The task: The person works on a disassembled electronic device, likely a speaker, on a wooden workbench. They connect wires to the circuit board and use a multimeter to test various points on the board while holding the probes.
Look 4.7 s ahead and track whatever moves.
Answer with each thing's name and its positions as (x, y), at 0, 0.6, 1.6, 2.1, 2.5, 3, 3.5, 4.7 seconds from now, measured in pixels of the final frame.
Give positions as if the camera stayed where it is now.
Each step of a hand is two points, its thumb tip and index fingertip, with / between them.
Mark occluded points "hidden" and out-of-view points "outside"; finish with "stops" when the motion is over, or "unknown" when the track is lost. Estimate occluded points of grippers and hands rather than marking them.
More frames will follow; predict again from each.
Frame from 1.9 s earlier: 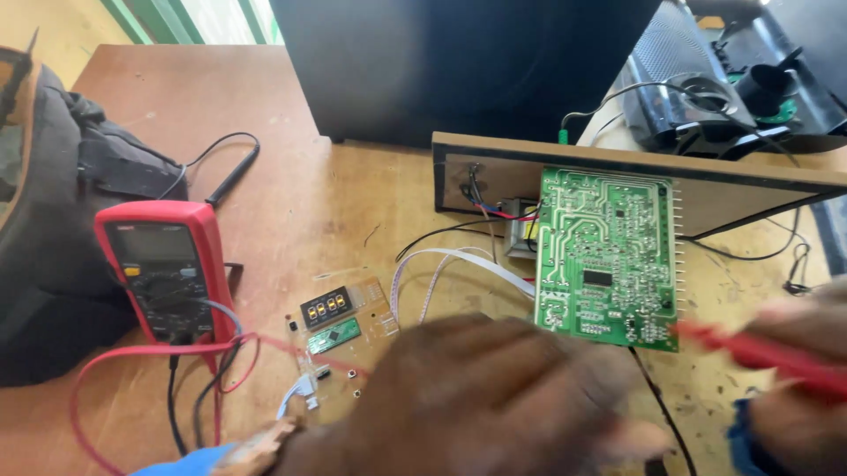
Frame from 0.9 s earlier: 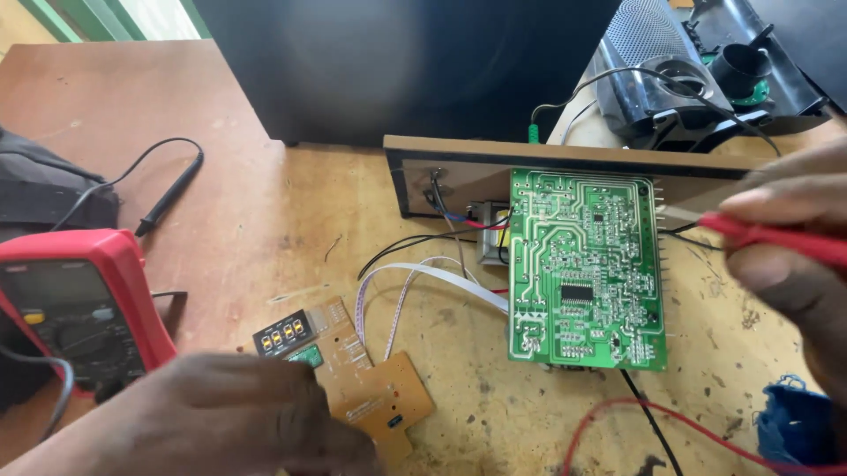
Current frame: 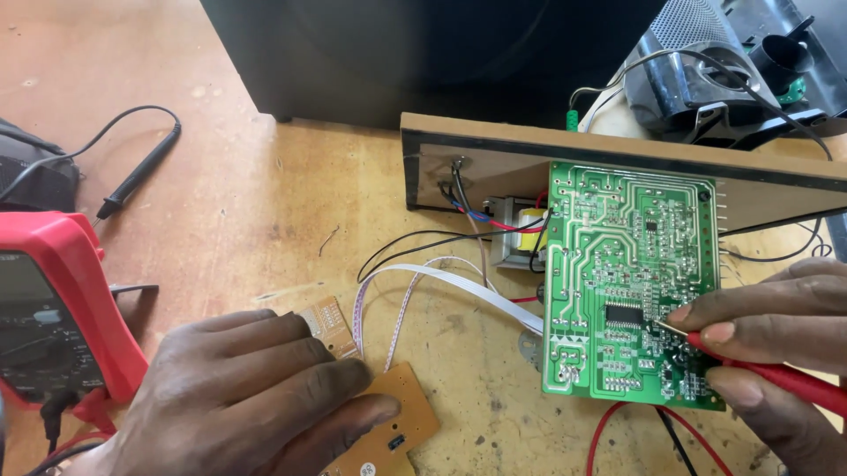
red multimeter probe with lead: (770, 372) (821, 340) (791, 353) (794, 359) (827, 340) (806, 348) (824, 316) (815, 302)
left hand: (398, 403)/(360, 381) (398, 410)/(359, 390) (396, 413)/(365, 393) (398, 410)/(363, 392) (405, 407)/(357, 393) (407, 415)/(374, 391) (522, 458)/(514, 423) (520, 413)/(551, 386)
right hand: (722, 372)/(705, 341) (794, 354)/(777, 309) (762, 347)/(728, 322) (763, 367)/(729, 328) (828, 347)/(793, 311) (776, 349)/(745, 304) (757, 322)/(745, 261) (767, 296)/(735, 254)

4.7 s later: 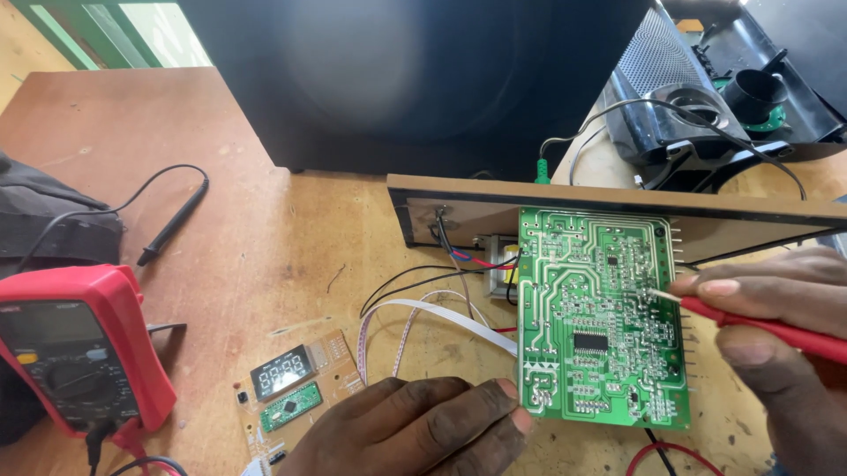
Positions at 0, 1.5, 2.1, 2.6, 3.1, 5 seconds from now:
red multimeter probe with lead: (770, 331) (790, 361) (790, 369) (801, 377) (797, 379) hidden
left hand: (499, 440)/(524, 414) (506, 425)/(527, 415) (499, 425)/(531, 406) (496, 425)/(531, 408) (489, 431)/(530, 404) (567, 321)/(570, 264)
right hand: (725, 325)/(700, 286) (803, 385)/(734, 310) (795, 409)/(723, 324) (765, 370)/(705, 337) (744, 352)/(678, 345) unknown

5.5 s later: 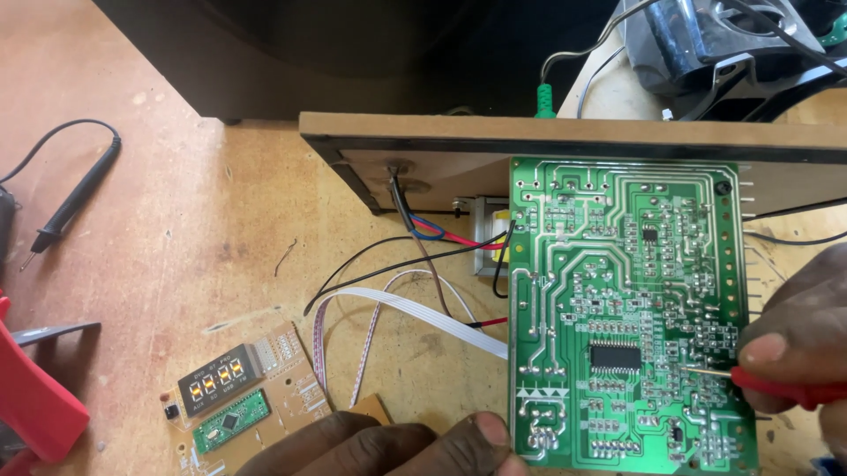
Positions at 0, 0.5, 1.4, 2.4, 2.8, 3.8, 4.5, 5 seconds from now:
red multimeter probe with lead: hidden hidden (802, 388) (810, 374) (813, 375) (809, 362) (809, 361) (803, 360)
left hand: (589, 348)/(604, 283) (494, 466)/(507, 430) (493, 475)/(505, 429) outside/(503, 430) outside/(502, 429) outside/(501, 435) outside/(516, 455) outside

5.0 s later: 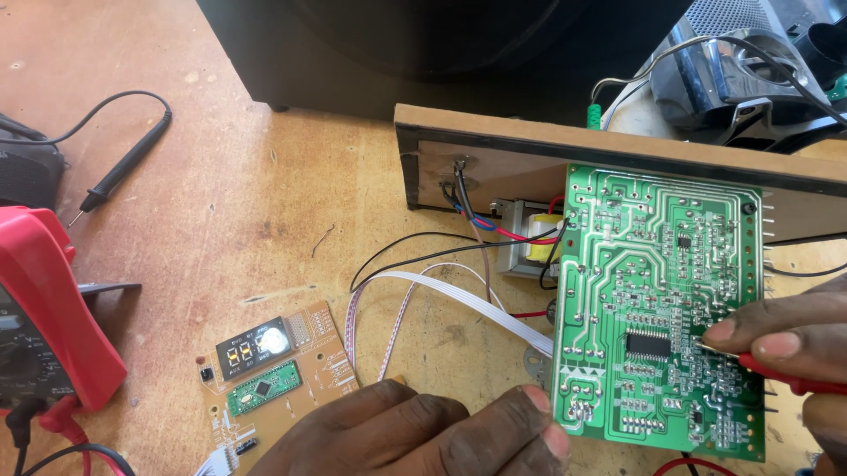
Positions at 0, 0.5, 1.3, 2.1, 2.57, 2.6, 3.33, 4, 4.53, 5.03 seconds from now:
red multimeter probe with lead: (794, 373) (791, 379) (792, 381) outside outside outside outside (825, 381) (807, 391) (801, 391)
left hand: (515, 440)/(563, 433) (514, 438)/(568, 430) (498, 443)/(569, 430) (503, 445)/(554, 428) (494, 457)/(548, 422) (494, 458)/(547, 422) (488, 464)/(544, 419) (488, 458)/(544, 429) (496, 450)/(551, 422) (501, 452)/(554, 418)
right hand: (784, 427)/(763, 338) (785, 403)/(746, 339) (792, 383)/(746, 343) outside outside outside outside outside/(814, 351) (825, 391)/(779, 352) (802, 422)/(773, 347)

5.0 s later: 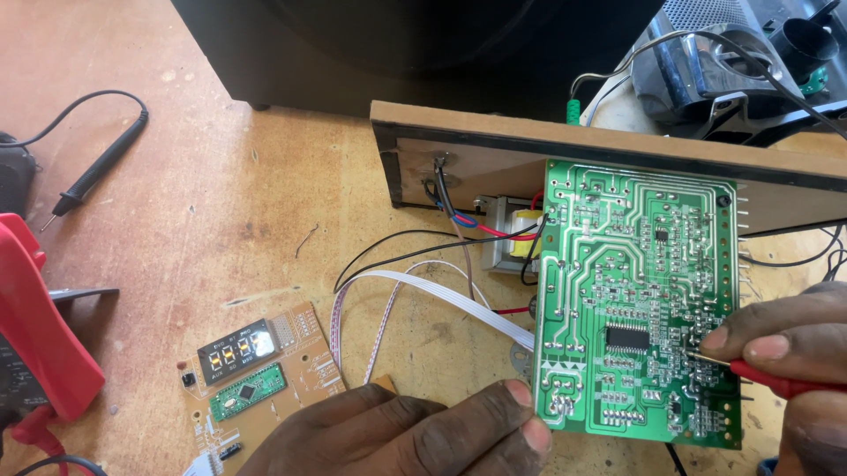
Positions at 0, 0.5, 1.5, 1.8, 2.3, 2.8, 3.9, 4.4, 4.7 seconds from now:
left hand: (492, 454)/(543, 419) (493, 456)/(544, 420) (489, 455)/(546, 419) (490, 459)/(546, 419) (491, 458)/(544, 421) (491, 463)/(544, 423) (472, 455)/(540, 423) (475, 448)/(538, 424) (477, 446)/(537, 423)
right hand: (785, 412)/(757, 339) (788, 402)/(753, 348) (752, 449)/(765, 409) (767, 429)/(750, 363) (799, 399)/(773, 367) (763, 429)/(751, 379) (791, 401)/(753, 364) (789, 431)/(754, 364) (789, 422)/(758, 357)

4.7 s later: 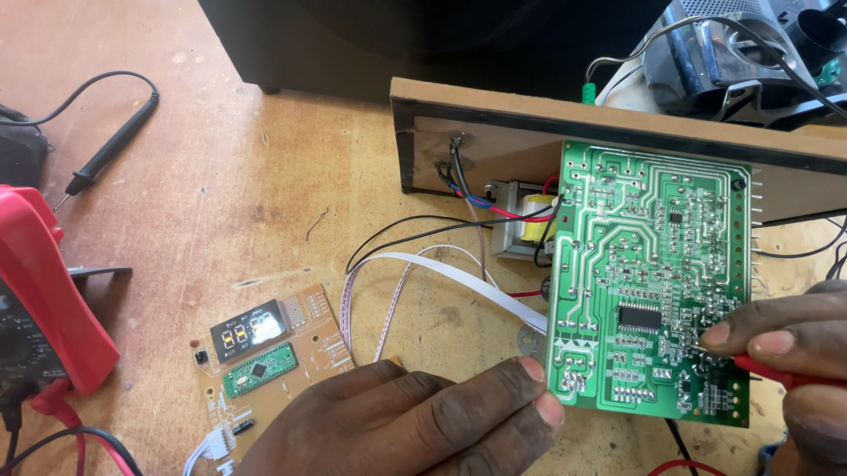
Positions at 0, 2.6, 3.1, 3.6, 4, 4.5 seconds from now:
red multimeter probe with lead: (787, 376) (794, 376) (794, 373) (792, 382) (781, 399) (782, 399)
right hand: (790, 408)/(762, 345) (785, 397)/(765, 370) (815, 390)/(778, 336) (771, 464)/(770, 411) (753, 469)/(766, 431) (774, 424)/(750, 354)

